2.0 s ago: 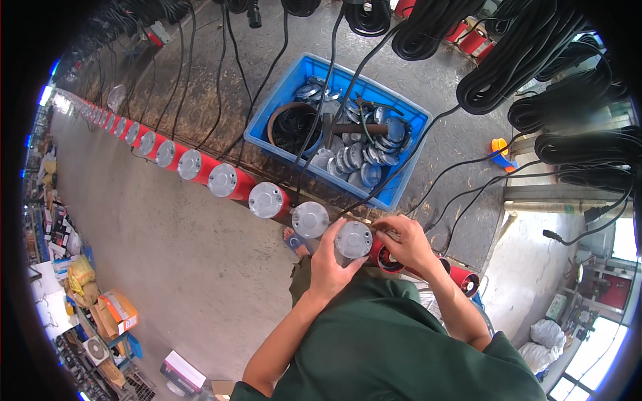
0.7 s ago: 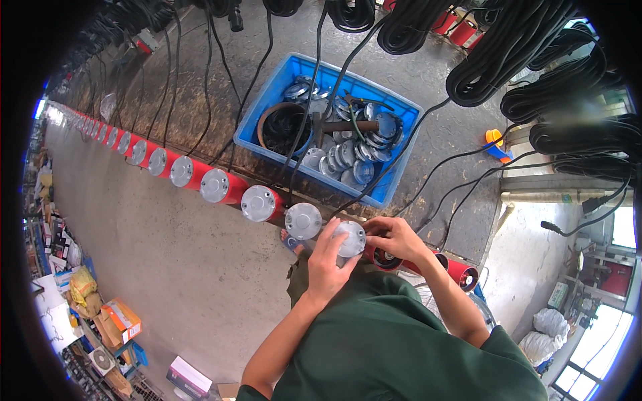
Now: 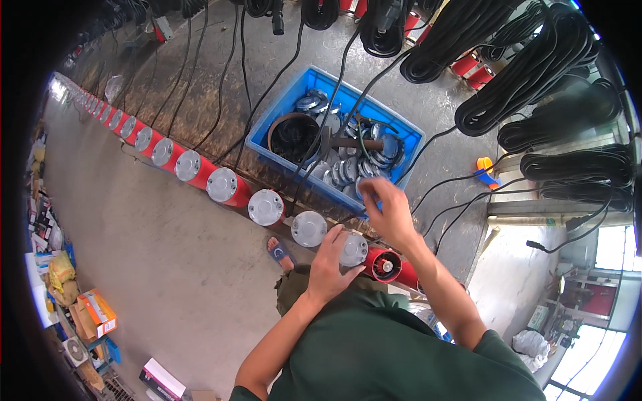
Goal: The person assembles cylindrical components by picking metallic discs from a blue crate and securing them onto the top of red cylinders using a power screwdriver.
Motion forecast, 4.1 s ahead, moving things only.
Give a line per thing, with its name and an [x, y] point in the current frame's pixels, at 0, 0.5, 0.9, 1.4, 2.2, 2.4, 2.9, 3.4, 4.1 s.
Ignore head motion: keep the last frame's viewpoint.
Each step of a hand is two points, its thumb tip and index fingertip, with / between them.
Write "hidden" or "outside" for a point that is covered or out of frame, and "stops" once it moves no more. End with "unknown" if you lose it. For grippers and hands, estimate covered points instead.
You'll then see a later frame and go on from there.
hammer with brown handle: [346, 143] [355, 137] [380, 181] [378, 259] [380, 253] [378, 258] [382, 253] [380, 257] [376, 258]
left hand: [360, 266]/[345, 231] [372, 261]/[349, 225] stops
right hand: [365, 195]/[363, 186] [361, 148]/[362, 144] [394, 198]/[402, 189] [380, 273]/[386, 267] [382, 269]/[389, 264] [381, 272]/[387, 267] [382, 269]/[387, 267] [380, 275]/[385, 269] [378, 274]/[384, 269]

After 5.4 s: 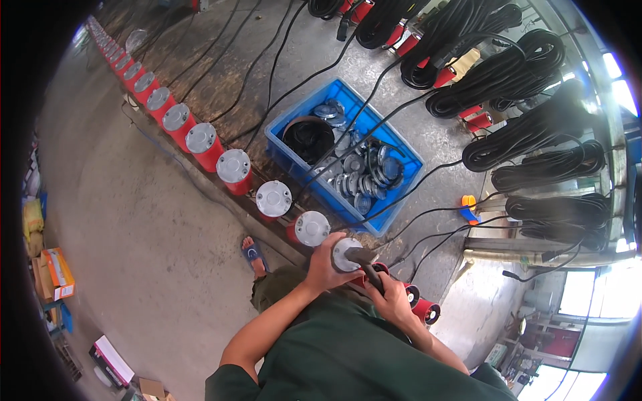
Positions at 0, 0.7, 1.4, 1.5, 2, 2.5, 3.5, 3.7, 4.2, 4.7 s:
round silver metal cap: [347, 255] [344, 255] [343, 254] [344, 254] [342, 254] [313, 255] [322, 285] stops
hammer with brown handle: [368, 269] [373, 266] [369, 267] [375, 267] [394, 239] [401, 243] stops
left hand: [361, 271]/[342, 235] [358, 268]/[341, 236] [356, 270]/[338, 234] [359, 270]/[341, 234] [344, 268]/[350, 241] [292, 247]/[307, 227] [333, 287]/[322, 254] [333, 290]/[325, 245] [335, 291]/[330, 247] [331, 292]/[309, 249]
right hand: [367, 285]/[373, 281] [367, 283]/[373, 281] [364, 286]/[367, 281] [372, 285]/[377, 280] [398, 252]/[404, 246] [355, 262]/[360, 251] [362, 265]/[368, 257] [373, 254]/[378, 243] [346, 262]/[352, 246] [342, 264]/[346, 249]

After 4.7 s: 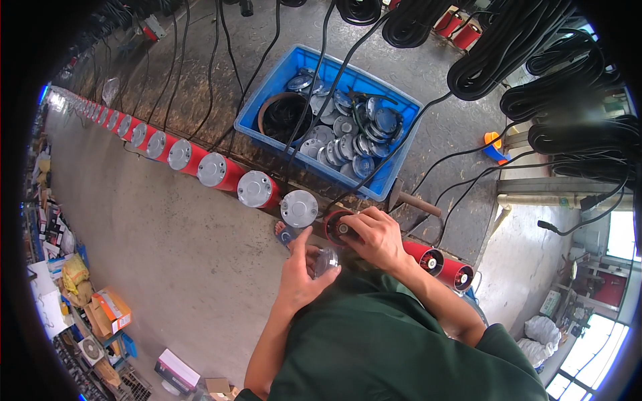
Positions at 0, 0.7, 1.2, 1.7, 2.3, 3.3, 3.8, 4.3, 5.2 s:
round silver metal cap: [324, 263] [325, 260] [345, 229] [345, 230] [343, 231] [344, 230] [351, 234] [359, 239] [359, 239]
left hand: [337, 271]/[309, 229] [298, 251]/[318, 242] [356, 250]/[327, 207] [358, 248]/[330, 209] [355, 249]/[334, 211] [356, 247]/[334, 212] [357, 245]/[337, 211] [365, 253]/[352, 223] [362, 249]/[349, 218]
right hand: [346, 238]/[345, 222] [346, 276]/[344, 262] [361, 230]/[364, 222] [369, 225]/[370, 216] [364, 234]/[362, 222] [357, 218]/[358, 206] [351, 200]/[348, 197] [364, 208]/[353, 201] [358, 209]/[348, 206]

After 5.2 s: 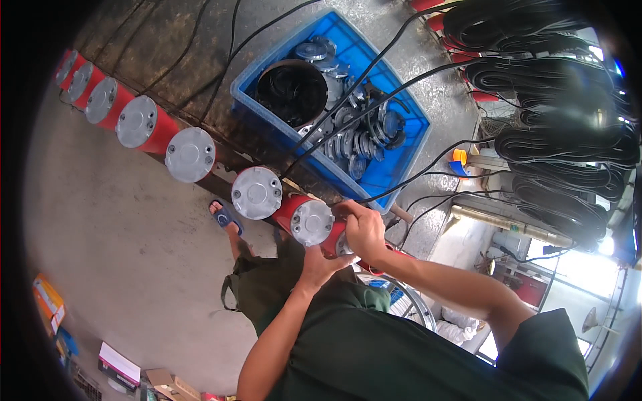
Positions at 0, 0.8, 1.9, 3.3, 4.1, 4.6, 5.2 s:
round silver metal cap: [346, 246] [336, 240] [354, 237] [359, 236] stops
green-handled pliers: hidden hidden [399, 236] [391, 238] [388, 258] [380, 234] [365, 237]
left hand: [353, 258]/[332, 219] [343, 244]/[321, 213] [368, 246]/[352, 218] [371, 248]/[356, 219] stops
right hand: [351, 216]/[337, 208] [335, 208]/[330, 209] [434, 240]/[408, 217] [424, 243]/[413, 223] [408, 285]/[404, 273] [421, 233]/[393, 213] [396, 287]/[391, 278]

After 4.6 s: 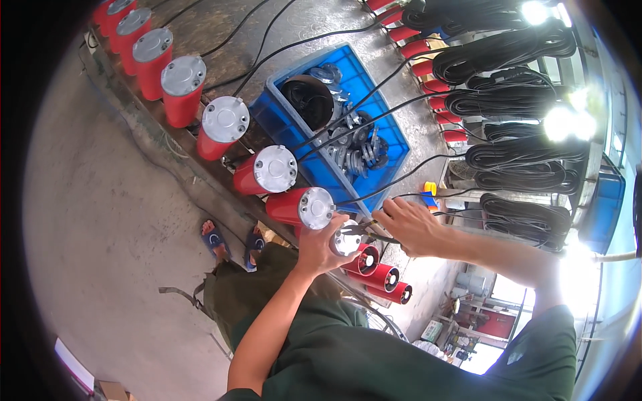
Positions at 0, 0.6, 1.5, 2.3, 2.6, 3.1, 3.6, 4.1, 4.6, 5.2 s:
green-handled pliers: [369, 233] [361, 227] [359, 247] [379, 163] [377, 161] hidden hidden hidden hidden hidden
round silver metal cap: hidden hidden hidden hidden hidden [333, 141] [346, 168] [380, 210] [369, 209] [287, 213]
left hand: [355, 250]/[345, 218] [358, 250]/[350, 217] [354, 250]/[347, 217] [373, 185]/[376, 176] [335, 120]/[334, 119] [346, 146]/[346, 131] [351, 186]/[349, 149] [378, 186]/[381, 176] [366, 234]/[372, 174] [275, 229]/[267, 174]
right hand: [403, 237]/[379, 217] [386, 280]/[379, 274] [369, 262]/[363, 264] [366, 191]/[378, 163] [359, 210]/[371, 197] [332, 110]/[328, 105] [354, 118]/[355, 117] [413, 207]/[407, 196] [390, 197]/[395, 185] [305, 129]/[303, 120]

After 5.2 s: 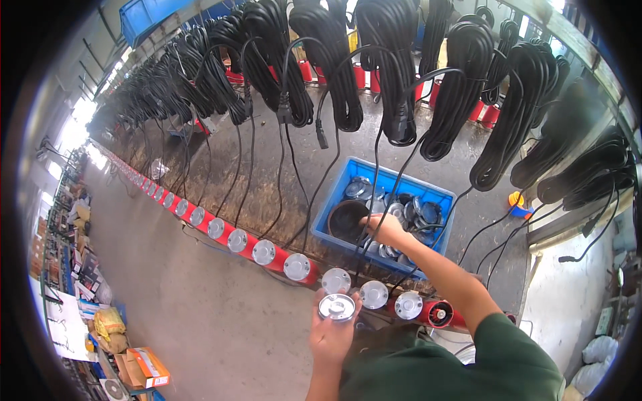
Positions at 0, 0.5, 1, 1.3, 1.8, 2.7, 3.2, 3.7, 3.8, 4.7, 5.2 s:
round silver metal cap: [336, 308] [315, 331] [369, 338] [420, 336] [437, 338] [432, 335] [421, 339] stops
left hand: [328, 318]/[320, 291] [305, 336]/[305, 314] [359, 340]/[355, 321] [414, 336]/[410, 317] [436, 336]/[433, 319] [430, 331]/[429, 316] [418, 335]/[417, 318] stops
right hand: [368, 232]/[363, 226] [352, 234]/[348, 224] [410, 262]/[404, 251] [473, 301]/[466, 288] [502, 326]/[506, 314] [509, 318]/[511, 314] [512, 313]/[513, 312] [503, 322]/[506, 320] [504, 321]/[507, 319] [507, 314]/[508, 312] [511, 315]/[511, 315]

